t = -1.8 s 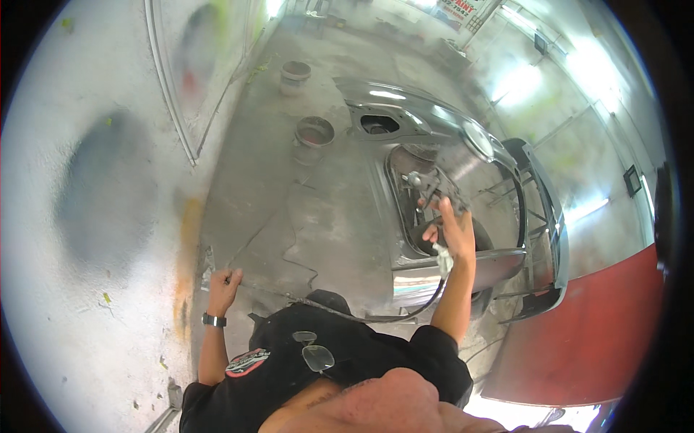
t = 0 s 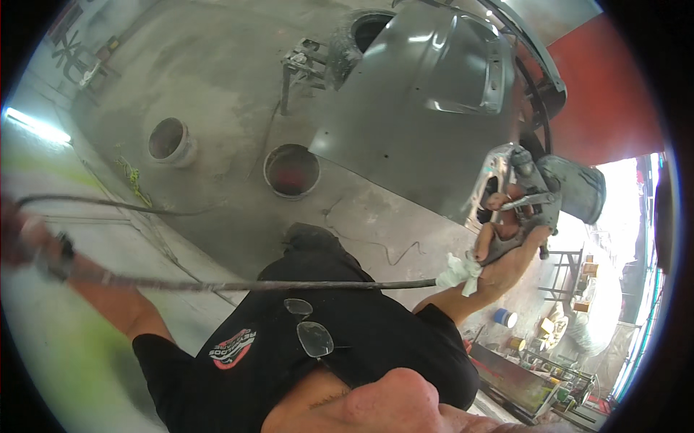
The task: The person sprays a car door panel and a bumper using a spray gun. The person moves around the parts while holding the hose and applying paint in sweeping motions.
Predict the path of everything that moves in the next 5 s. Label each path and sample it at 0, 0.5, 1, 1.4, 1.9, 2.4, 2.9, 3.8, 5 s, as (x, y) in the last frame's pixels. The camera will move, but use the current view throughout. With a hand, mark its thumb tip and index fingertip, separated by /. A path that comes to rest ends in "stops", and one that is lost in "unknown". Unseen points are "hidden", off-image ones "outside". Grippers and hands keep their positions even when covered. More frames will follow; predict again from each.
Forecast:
metal spray gun with paint cup: (537, 198) (529, 125) (570, 133) (581, 163) (586, 120) (558, 40) (572, 101) (536, 73) (545, 110)
black air hose: hidden (273, 198) (295, 195) (296, 139) (353, 98) (408, 77) (327, 74) (322, 72) (274, 94)
right hand: (552, 230)/(517, 189) (545, 140)/(514, 127) (571, 129)/(542, 132) (586, 151)/(559, 168) (596, 109)/(576, 114) (561, 35)/(552, 43) (571, 91)/(551, 107) (542, 66)/(523, 80) (547, 95)/(516, 118)

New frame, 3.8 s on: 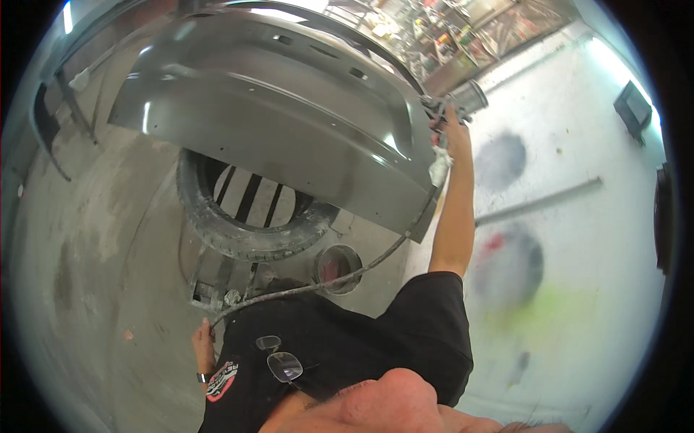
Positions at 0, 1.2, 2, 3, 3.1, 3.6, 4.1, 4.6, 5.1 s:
metal spray gun with paint cup: (447, 110) (497, 159) (487, 177) (491, 218) (494, 225) (465, 189) (471, 214) (478, 248) (433, 225)
black air hose: (358, 273) (377, 304) (377, 315) (366, 324) (368, 323) (351, 328) (352, 336) (342, 339) (326, 332)
left hand: (203, 320)/(212, 335) (239, 292)/(237, 311) (245, 282)/(242, 300) (234, 281)/(231, 300) (234, 282)/(232, 300) (225, 289)/(225, 306) (226, 294)/(224, 309) stops
right hand: (449, 103)/(437, 118) (503, 163)/(484, 167) (493, 183)/(475, 191) (488, 222)/(477, 226) (491, 227)/(481, 232) (463, 195)/(450, 207) (472, 219)/(457, 228) (474, 251)/(462, 262) (431, 236)/(415, 244)

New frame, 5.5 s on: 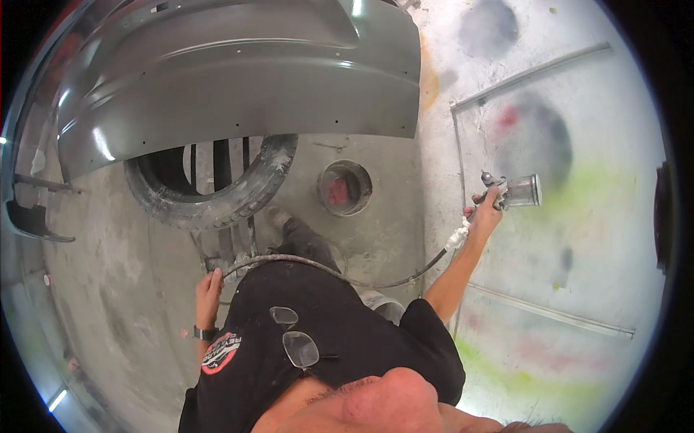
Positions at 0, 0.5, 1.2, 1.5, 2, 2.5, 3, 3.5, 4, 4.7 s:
metal spray gun with paint cup: (500, 192) (304, 157) (445, 209) (462, 198) (401, 217) (293, 339) (447, 15) hidden outside (70, 23)
black air hose: (338, 275) (293, 267) (319, 294) (338, 299) (309, 332) (245, 363) (203, 335) (158, 294) (145, 268) (127, 291)
left hand: (217, 271)/(220, 288) (204, 280)/(207, 295) (213, 289)/(213, 304) (222, 313)/(226, 327) (217, 367)/(228, 376) (145, 383)/(157, 390) (122, 367)/(133, 376) (69, 301)/(76, 315) (69, 274)/(75, 287) (62, 257)/(68, 270)
right hand: (496, 185)/(480, 194) (308, 184)/(302, 185) (443, 219)/(425, 222) (446, 199)/(432, 209) (394, 247)/(380, 222) (311, 400)/(274, 298) outside/(381, 32) unknown

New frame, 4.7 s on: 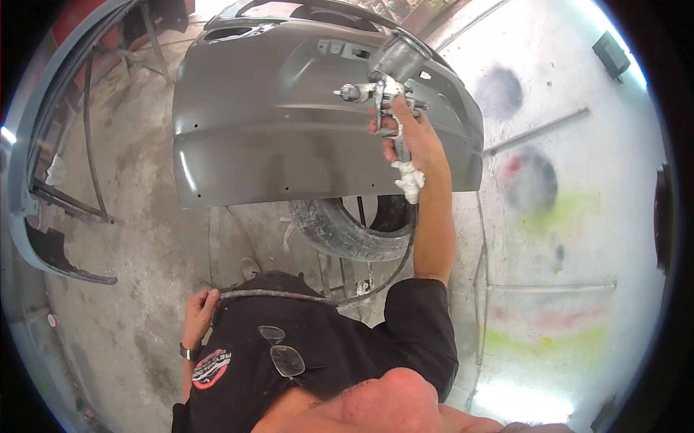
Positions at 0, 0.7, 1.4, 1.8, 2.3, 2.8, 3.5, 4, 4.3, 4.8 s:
metal spray gun with paint cup: (387, 89) (479, 122) (423, 123) (520, 189) (321, 192) (505, 232) (315, 234) (492, 275) (407, 266) (442, 223)
black air hose: (336, 302) (360, 305) (349, 316) (365, 310) (309, 313) (347, 327) (308, 314) (330, 327) (304, 333) (307, 328)
left hand: (214, 291)/(216, 306) (217, 276)/(214, 292) (213, 281)/(209, 297) (227, 276)/(220, 291) (226, 277)/(218, 290) (226, 277)/(219, 289) (233, 280)/(225, 292) (229, 278)/(219, 291) (224, 284)/(216, 295) (215, 286)/(210, 297)
right hand: (400, 94)/(382, 111) (472, 124)/(464, 138) (429, 128)/(418, 145) (513, 182)/(505, 196) (333, 219)/(328, 208) (503, 231)/(486, 237) (329, 262)/(332, 251) (486, 274)/(472, 279) (399, 283)/(394, 283) (432, 232)/(420, 238)

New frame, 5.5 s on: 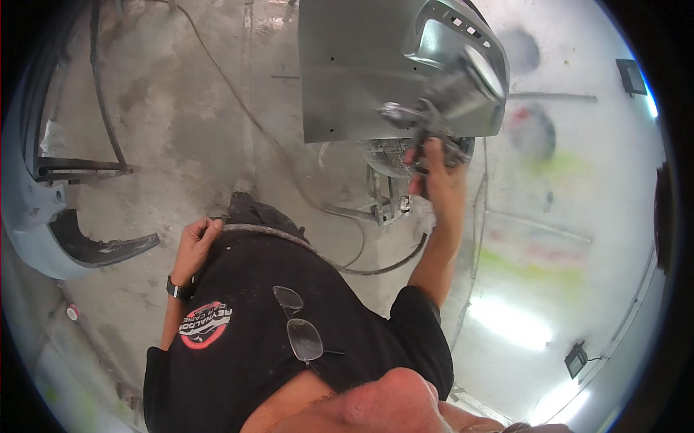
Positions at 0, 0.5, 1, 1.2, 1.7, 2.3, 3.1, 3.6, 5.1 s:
metal spray gun with paint cup: (434, 121) (501, 193) (475, 203) (490, 232) (434, 189) (444, 108) (558, 147) (503, 170) (483, 213)
black air hose: (336, 266) (335, 274) (330, 277) (329, 273) (325, 265) (335, 226) (324, 215) (327, 237) (304, 226)
left hand: (218, 223)/(215, 238) (225, 222)/(217, 236) (223, 221)/(215, 236) (224, 222)/(216, 237) (226, 214)/(215, 229) (234, 164)/(224, 180) (239, 90)/(218, 106) (246, 143)/(225, 157) (221, 145)/(203, 165)
right hand: (434, 135)/(419, 144) (491, 199)/(476, 205) (466, 213)/(452, 218) (480, 233)/(466, 236) (427, 209)/(417, 211) (450, 132)/(430, 129) (555, 150)/(535, 159) (492, 184)/(479, 184) (482, 227)/(453, 219)

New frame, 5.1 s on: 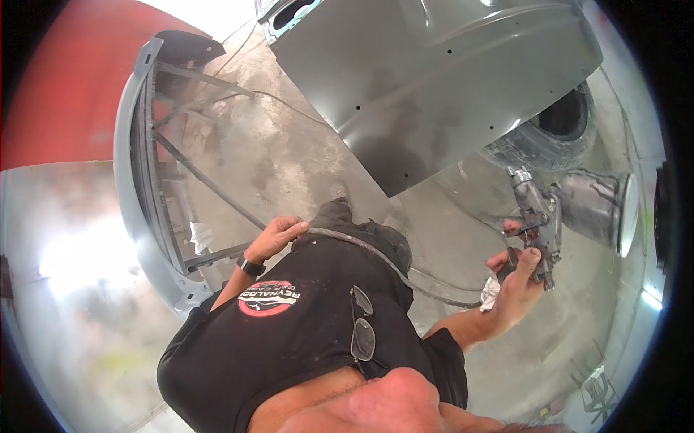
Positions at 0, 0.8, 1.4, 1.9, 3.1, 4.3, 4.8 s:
metal spray gun with paint cup: (548, 216) (538, 231) (544, 226) (550, 216) (562, 192) (394, 102) outside
black air hose: (393, 265) (395, 282) (406, 274) (411, 285) (391, 284) (377, 278) (387, 259)
left hand: (304, 223)/(299, 239) (309, 246)/(303, 262) (333, 236)/(326, 251) (334, 243)/(330, 258) (315, 231)/(312, 242) (308, 221)/(308, 231) (298, 222)/(297, 231)
right hand: (537, 242)/(518, 233) (540, 258)/(512, 254) (547, 247)/(524, 251) (548, 247)/(538, 224) (552, 235)/(547, 207) (382, 138)/(409, 149) outside/(480, 29)

